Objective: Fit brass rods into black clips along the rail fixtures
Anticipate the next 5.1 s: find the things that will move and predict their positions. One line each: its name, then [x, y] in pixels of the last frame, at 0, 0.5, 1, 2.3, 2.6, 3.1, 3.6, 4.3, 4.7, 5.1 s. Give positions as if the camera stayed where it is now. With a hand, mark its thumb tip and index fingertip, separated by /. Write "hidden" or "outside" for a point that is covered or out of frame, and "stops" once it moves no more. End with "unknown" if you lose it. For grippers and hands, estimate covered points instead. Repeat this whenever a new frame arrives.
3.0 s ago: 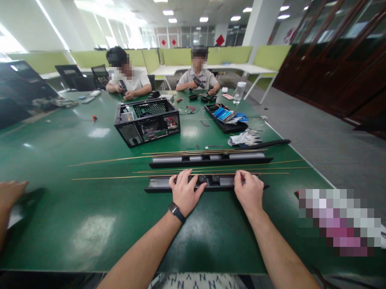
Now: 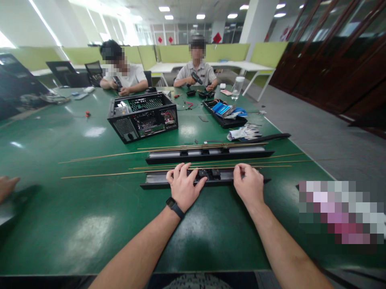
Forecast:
right hand: [237, 167]/[237, 167] [240, 167]/[239, 167] [243, 166]/[242, 167] [244, 166]/[243, 166] [241, 167]/[239, 167] [233, 169]/[231, 167] [243, 167]/[241, 166] [242, 166]/[240, 166] [240, 167]/[238, 167] [231, 169]/[229, 167]

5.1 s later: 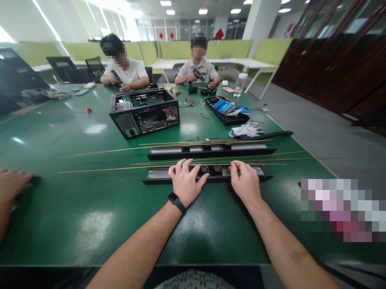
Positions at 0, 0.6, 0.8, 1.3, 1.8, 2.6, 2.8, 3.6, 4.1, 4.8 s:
long thin brass rod: [175, 166] [172, 167] [174, 166] [182, 166] [183, 166] [171, 167] stops
right hand: [234, 165]/[231, 163] [228, 168]/[226, 163] [231, 166]/[229, 163] [243, 162]/[242, 164] [244, 163]/[242, 164] [233, 166]/[232, 163] [230, 167]/[229, 163] [233, 164]/[235, 162] [215, 172]/[222, 162] [218, 171]/[222, 167]

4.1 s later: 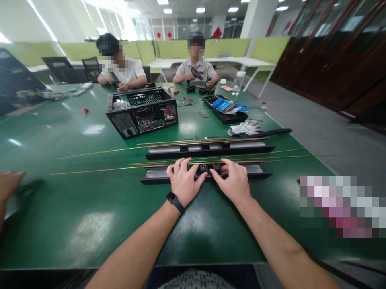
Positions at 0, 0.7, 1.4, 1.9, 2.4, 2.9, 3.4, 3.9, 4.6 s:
long thin brass rod: [168, 166] [168, 166] [167, 166] [162, 166] [169, 166] [167, 166] [160, 167] [165, 166] [165, 166]
small black clip: [217, 168] [219, 168] [226, 167] stops
right hand: [214, 171]/[221, 161] [216, 169]/[221, 166] [242, 162]/[241, 162] [235, 163]/[232, 161] [248, 161]/[244, 161] [244, 161]/[239, 161] [236, 163]/[231, 161] [243, 161]/[237, 161] [245, 161]/[240, 161]

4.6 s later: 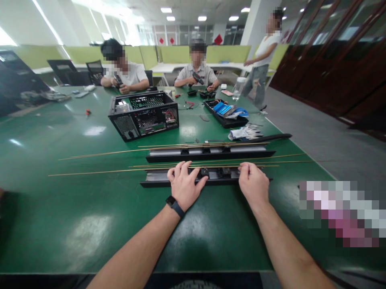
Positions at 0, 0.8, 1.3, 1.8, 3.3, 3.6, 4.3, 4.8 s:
right hand: [246, 166]/[240, 165] [241, 166]/[236, 165] [240, 166]/[235, 165] [249, 165]/[243, 165] [245, 165]/[240, 165] [245, 165]/[240, 165] [237, 166]/[232, 165] [247, 165]/[241, 165]

